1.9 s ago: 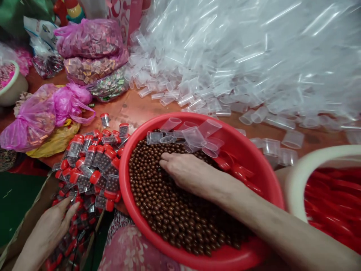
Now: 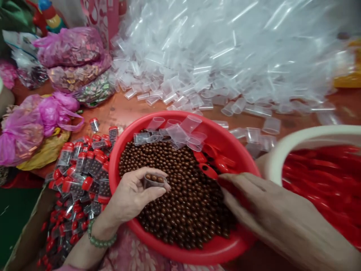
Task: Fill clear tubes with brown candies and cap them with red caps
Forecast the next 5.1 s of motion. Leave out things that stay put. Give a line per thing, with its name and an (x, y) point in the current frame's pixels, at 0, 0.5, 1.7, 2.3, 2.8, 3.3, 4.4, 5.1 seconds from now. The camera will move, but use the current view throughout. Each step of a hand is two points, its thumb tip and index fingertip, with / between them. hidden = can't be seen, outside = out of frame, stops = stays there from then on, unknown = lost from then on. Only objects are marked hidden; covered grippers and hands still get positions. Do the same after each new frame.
clear plastic tube: (155, 182) (149, 184) (155, 190) (157, 192) (155, 191) (157, 196) (151, 194) (147, 212)
red cap: (227, 184) (182, 199) (189, 183) (166, 182) (185, 185) (163, 187) (153, 183) (146, 197)
left hand: (170, 189)/(169, 178) (170, 194)/(164, 183) (170, 199)/(169, 193) (176, 199)/(170, 200) (171, 197)/(169, 194) (177, 205)/(177, 197) (163, 201)/(165, 202) (147, 188)/(156, 190)
right hand: (224, 186)/(214, 187) (179, 200)/(178, 186) (187, 185)/(184, 174) (165, 183)/(159, 177) (182, 189)/(177, 182) (162, 189)/(160, 184) (149, 203)/(151, 176) (149, 208)/(140, 197)

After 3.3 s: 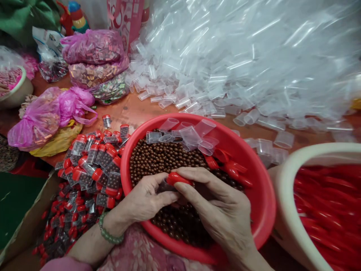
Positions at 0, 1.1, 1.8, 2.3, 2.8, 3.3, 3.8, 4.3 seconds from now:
clear plastic tube: (171, 188) (164, 186) (158, 203) hidden hidden hidden hidden hidden
red cap: (179, 179) (167, 176) (157, 190) hidden hidden hidden hidden hidden
clear plastic tube: (190, 137) (190, 137) (190, 137) (190, 137) (184, 152) (178, 183) (171, 179) (177, 188)
left hand: (194, 195)/(190, 192) (180, 190)/(177, 196) (159, 182)/(166, 186) unknown
right hand: (177, 181)/(176, 176) (159, 196)/(166, 169) (161, 200)/(154, 187) (195, 139)/(186, 128) (182, 145)/(182, 148) (171, 178)/(176, 182) (166, 170)/(170, 178) (203, 190)/(190, 189)

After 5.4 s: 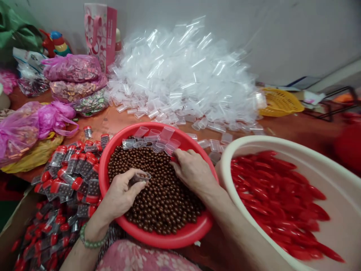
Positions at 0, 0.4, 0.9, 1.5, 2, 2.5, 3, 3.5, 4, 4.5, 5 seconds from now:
clear plastic tube: (141, 178) (139, 178) (144, 180) (134, 182) (132, 189) (136, 190) (138, 190) (143, 196) (142, 200) (138, 203) (139, 200)
red cap: (174, 159) (165, 166) (173, 172) (167, 190) (151, 189) (154, 194) (151, 198) (149, 189) (149, 192) (146, 194) (144, 186)
left hand: (147, 182)/(149, 178) (145, 182)/(148, 177) (145, 184)/(150, 183) (149, 187)/(146, 181) (149, 193)/(147, 183) (151, 191)/(149, 184) (155, 194)/(152, 189) (155, 206)/(154, 207) (157, 209)/(150, 211) (154, 214)/(145, 216) (139, 172)/(147, 205)
right hand: (173, 162)/(175, 163) (172, 171)/(165, 166) (168, 176)/(166, 171) (170, 186)/(169, 180) (152, 197)/(151, 189) (151, 196)/(149, 191) (161, 206)/(145, 194) (152, 193)/(145, 186) (152, 201)/(146, 199) (149, 198)/(145, 197) (132, 206)/(140, 179)

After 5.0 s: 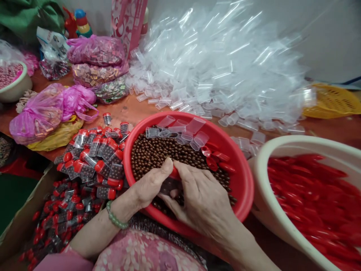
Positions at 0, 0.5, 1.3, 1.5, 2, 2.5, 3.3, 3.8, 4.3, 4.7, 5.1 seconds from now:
clear plastic tube: (170, 184) (167, 193) hidden hidden hidden hidden hidden hidden hidden hidden hidden
red cap: (174, 172) (168, 182) hidden hidden hidden hidden hidden hidden hidden hidden hidden
clear plastic tube: (152, 132) (152, 132) (163, 130) (158, 129) (154, 153) hidden hidden (168, 168) (171, 165) (166, 164) (170, 167)
clear plastic tube: hidden (167, 131) (171, 132) (165, 135) (178, 159) hidden hidden (189, 172) (176, 175) (175, 172) (177, 170)
left hand: (169, 158)/(176, 191) (163, 181)/(169, 179) (154, 136)/(157, 135) (151, 137)/(152, 138) (150, 156)/(158, 152) (150, 164)/(159, 165) (157, 169)/(158, 173) (171, 180)/(178, 164) (179, 179)/(181, 167) (178, 169)/(179, 161) (183, 176)/(181, 176)
right hand: (160, 190)/(171, 164) (161, 197)/(164, 169) (169, 140)/(167, 133) (163, 139)/(160, 137) (173, 156)/(172, 161) (186, 167)/(173, 169) (188, 175)/(173, 173) (180, 180)/(176, 169) (175, 178)/(166, 169) (185, 175)/(172, 165) (176, 168)/(167, 169)

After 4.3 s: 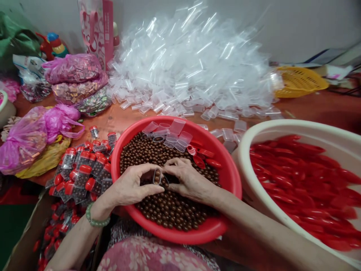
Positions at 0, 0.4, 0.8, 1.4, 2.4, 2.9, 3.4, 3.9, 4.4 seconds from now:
clear plastic tube: (155, 177) (150, 177) (152, 181) (140, 173) (146, 180) (142, 174) (144, 180) (142, 176) (145, 181)
red cap: (191, 150) (191, 150) (191, 150) (192, 149) (167, 171) (159, 175) (169, 177) (162, 176) (175, 171)
left hand: (164, 190)/(167, 176) (160, 182)/(164, 170) (165, 189)/(167, 187) (157, 177)/(157, 178) (172, 193)/(161, 179) (165, 185)/(155, 170) (131, 156)/(160, 173) (159, 176)/(158, 175) (161, 188)/(163, 183)
right hand: (168, 185)/(157, 177) (174, 181)/(161, 173) (159, 180)/(151, 182) (190, 156)/(191, 155) (167, 167)/(167, 157) (159, 186)/(163, 174) (167, 182)/(168, 173) (162, 179)/(161, 162) (176, 172)/(174, 159)

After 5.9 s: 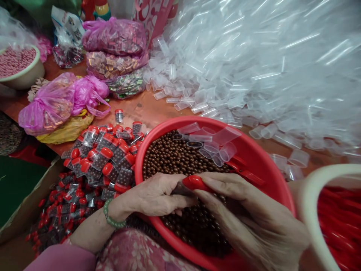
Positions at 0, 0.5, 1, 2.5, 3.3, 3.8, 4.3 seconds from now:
clear plastic tube: (184, 190) (185, 191) (183, 190) (194, 203) (195, 228) (91, 202) hidden
red cap: (196, 183) (202, 181) (194, 182) (201, 193) (198, 213) (92, 191) hidden
left hand: (200, 204)/(201, 203) (206, 212)/(195, 203) (195, 209)/(180, 202) (242, 244)/(199, 228) (190, 198)/(191, 212) (96, 184)/(110, 199) unknown
right hand: (196, 192)/(198, 187) (203, 184)/(206, 177) (193, 188)/(199, 183) (180, 213)/(196, 186) (181, 224)/(193, 212) (206, 210)/(206, 188) (194, 191)/(188, 179)

